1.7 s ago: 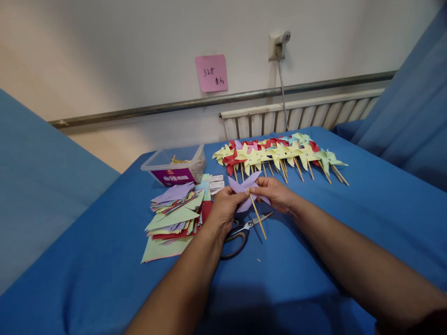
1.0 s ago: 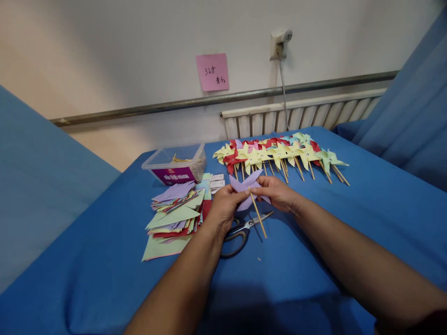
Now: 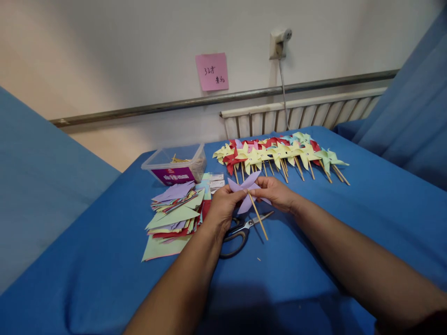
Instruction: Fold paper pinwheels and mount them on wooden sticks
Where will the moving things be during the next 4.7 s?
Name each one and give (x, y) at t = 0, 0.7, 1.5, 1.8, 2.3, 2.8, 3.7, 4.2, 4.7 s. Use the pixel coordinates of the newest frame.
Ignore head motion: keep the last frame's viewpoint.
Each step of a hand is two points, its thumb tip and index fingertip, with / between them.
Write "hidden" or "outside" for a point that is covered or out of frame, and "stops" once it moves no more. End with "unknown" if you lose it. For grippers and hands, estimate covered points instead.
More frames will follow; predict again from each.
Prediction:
purple paper pinwheel on a wooden stick: (248, 190) (246, 190) (232, 182) (231, 179) (233, 177) (234, 170) (237, 175) (235, 181) (240, 185)
left hand: (251, 191)/(246, 191) (249, 191)/(244, 190) (233, 180)/(227, 181) (231, 177)/(227, 181) (228, 176)/(228, 180) (218, 172)/(226, 174) (236, 179)/(235, 180) (237, 180)/(235, 184) (241, 184)/(238, 179)
right hand: (248, 194)/(246, 189) (248, 194)/(247, 190) (241, 199)/(249, 199) (241, 197)/(248, 198) (241, 193)/(247, 196) (243, 188)/(248, 192) (240, 196)/(241, 198) (239, 201)/(241, 203) (245, 187)/(248, 183)

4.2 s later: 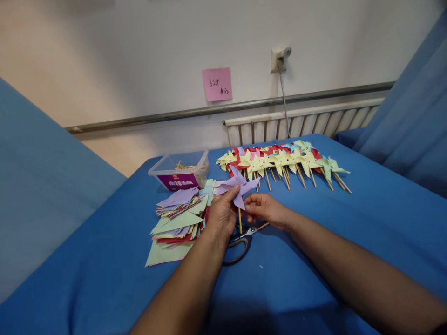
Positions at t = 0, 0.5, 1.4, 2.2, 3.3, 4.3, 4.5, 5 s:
purple paper pinwheel on a wooden stick: (239, 187) (244, 191) (248, 192) (247, 191) (247, 193) (244, 194) stops
left hand: (241, 186)/(239, 190) (245, 190)/(242, 185) (249, 192)/(249, 186) (248, 192)/(247, 187) stops
right hand: (243, 207)/(244, 209) (249, 193)/(252, 189) (251, 193)/(252, 187) (255, 187)/(256, 185) (248, 195)/(252, 188) (255, 187)/(251, 188) (254, 187)/(252, 187) (241, 209)/(252, 175)

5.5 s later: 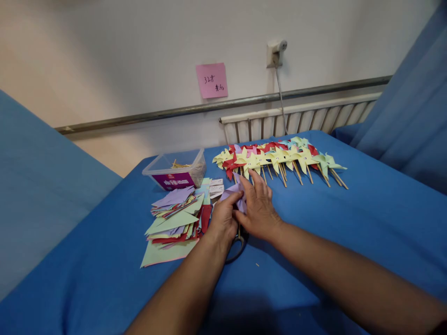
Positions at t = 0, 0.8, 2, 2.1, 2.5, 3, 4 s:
purple paper pinwheel on a wooden stick: (237, 195) (239, 191) (245, 191) (245, 191) (246, 191) (241, 191) (230, 187)
left hand: (244, 192)/(242, 187) (244, 192)/(239, 187) (237, 186)/(241, 188) (237, 186)/(240, 188) (239, 187)/(242, 189) (240, 189)/(238, 189) (230, 186)/(224, 189)
right hand: (236, 208)/(240, 176) (243, 201)/(244, 177) (247, 190)/(247, 186) (246, 190)/(247, 186) (246, 190)/(247, 187) (249, 187)/(246, 192) (237, 209)/(243, 210)

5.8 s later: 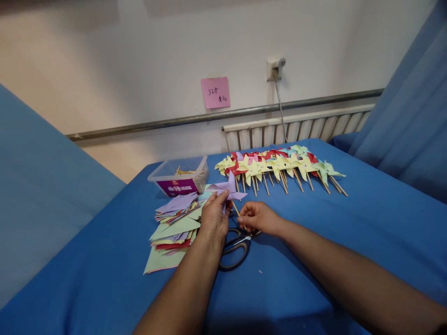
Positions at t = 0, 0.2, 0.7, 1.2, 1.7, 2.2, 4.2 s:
purple paper pinwheel on a wooden stick: (229, 191) (230, 190) (234, 181) (244, 174) (242, 179) stops
right hand: (235, 221)/(242, 219) (235, 221)/(243, 219) (240, 211)/(244, 212) (250, 196)/(252, 201) (248, 197)/(251, 201) (246, 197)/(251, 201) (228, 233)/(239, 238)

